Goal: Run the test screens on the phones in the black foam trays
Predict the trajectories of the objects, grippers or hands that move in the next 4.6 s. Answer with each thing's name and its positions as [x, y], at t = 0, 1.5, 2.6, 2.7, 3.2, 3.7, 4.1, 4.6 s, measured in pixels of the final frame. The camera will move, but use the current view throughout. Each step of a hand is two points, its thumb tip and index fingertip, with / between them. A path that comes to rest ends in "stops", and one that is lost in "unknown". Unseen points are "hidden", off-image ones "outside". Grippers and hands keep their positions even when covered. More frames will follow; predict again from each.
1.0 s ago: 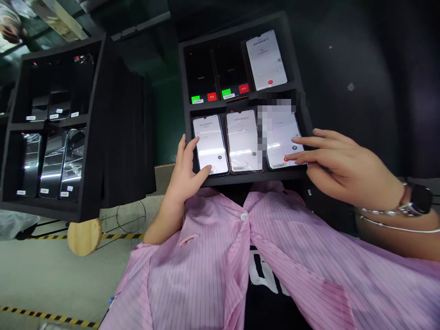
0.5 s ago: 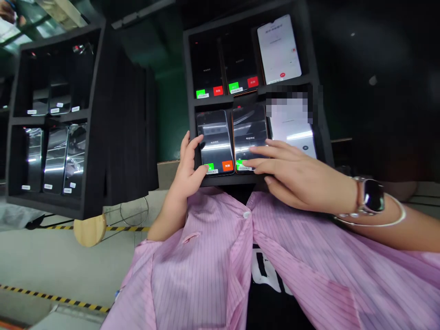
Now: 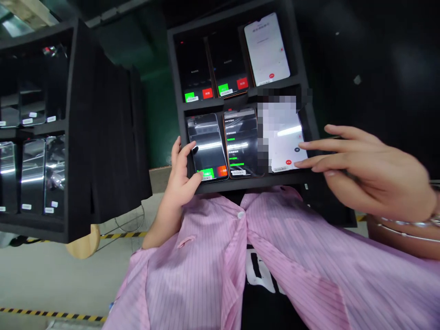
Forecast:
left hand: [203, 170]/[195, 144] [200, 171]/[194, 147] [200, 170]/[191, 148] [200, 170]/[192, 149] [196, 174]/[190, 155] [197, 178]/[188, 157] [196, 179]/[183, 154] [192, 174]/[184, 153]
right hand: [319, 169]/[307, 175] [259, 88]/[240, 74] [280, 81]/[265, 81] [314, 78]/[304, 61] [278, 163]/[302, 113] [280, 150]/[296, 114] [289, 143]/[296, 110] [281, 147]/[297, 106]

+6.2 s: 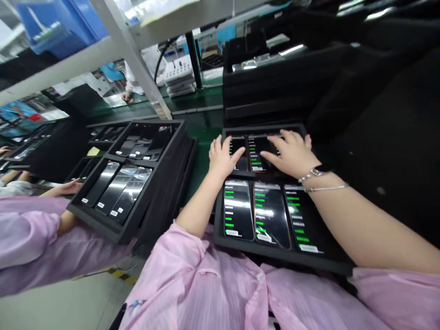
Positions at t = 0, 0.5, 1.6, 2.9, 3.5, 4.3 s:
left hand: [242, 148]/[230, 136] [253, 157]/[242, 166] [236, 149]/[236, 153] [247, 232]/[238, 204] [248, 247]/[237, 211] [244, 220]/[237, 202]
right hand: [261, 148]/[266, 135] [265, 157]/[276, 167] [273, 150]/[273, 153] [292, 242]/[281, 217] [286, 248]/[279, 226] [269, 246]/[264, 226]

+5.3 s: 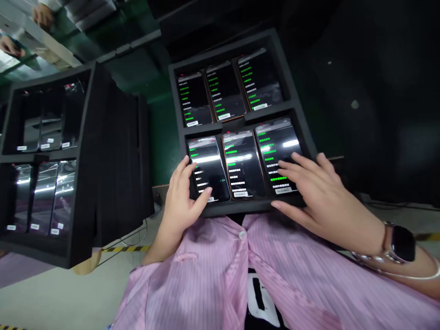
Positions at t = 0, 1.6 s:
left hand: [209, 188]/[198, 164] [195, 125]/[184, 114]
right hand: [274, 201]/[274, 167] [231, 112]/[222, 105]

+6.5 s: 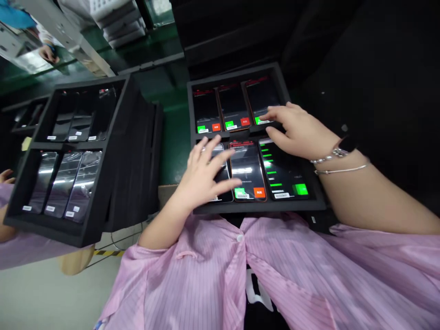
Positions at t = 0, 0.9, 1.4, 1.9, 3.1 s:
left hand: [239, 183]/[231, 153] [215, 198]/[207, 173] [223, 205]/[211, 180] [221, 198]/[209, 171] [213, 131]/[199, 117]
right hand: [269, 130]/[260, 123] [292, 195]/[280, 190] [260, 201]/[256, 185] [245, 211]/[241, 189] [257, 137]/[257, 116]

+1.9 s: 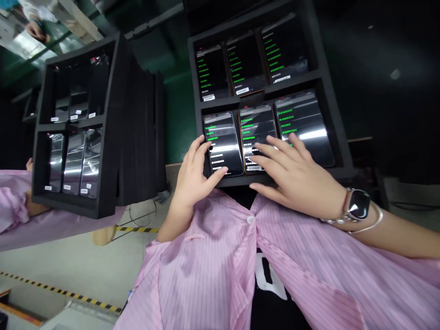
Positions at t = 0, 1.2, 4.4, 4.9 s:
orange-edged smartphone: [258, 138] [258, 138] [257, 140] [244, 133]
left hand: [228, 170]/[214, 142] [217, 95]/[200, 80] [264, 126]/[245, 103] unknown
right hand: [254, 182]/[250, 159] [270, 97]/[272, 70] unknown

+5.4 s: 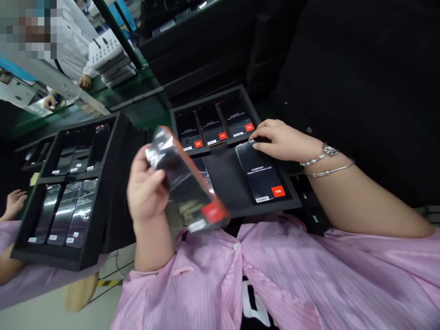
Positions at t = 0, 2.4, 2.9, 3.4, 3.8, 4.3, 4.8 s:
orange-edged smartphone: [187, 182] [227, 179] stops
orange-edged smartphone: [212, 124] [212, 124] [170, 92] [186, 97] [213, 126] stops
orange-edged smartphone: [238, 115] hidden [245, 91] [235, 120] [236, 117] stops
left hand: [164, 166]/[153, 143] [203, 111]/[193, 114] [159, 114]/[121, 73] [166, 85]/[152, 69] [203, 113]/[198, 97] [186, 146]/[173, 126] [197, 189]/[177, 158]

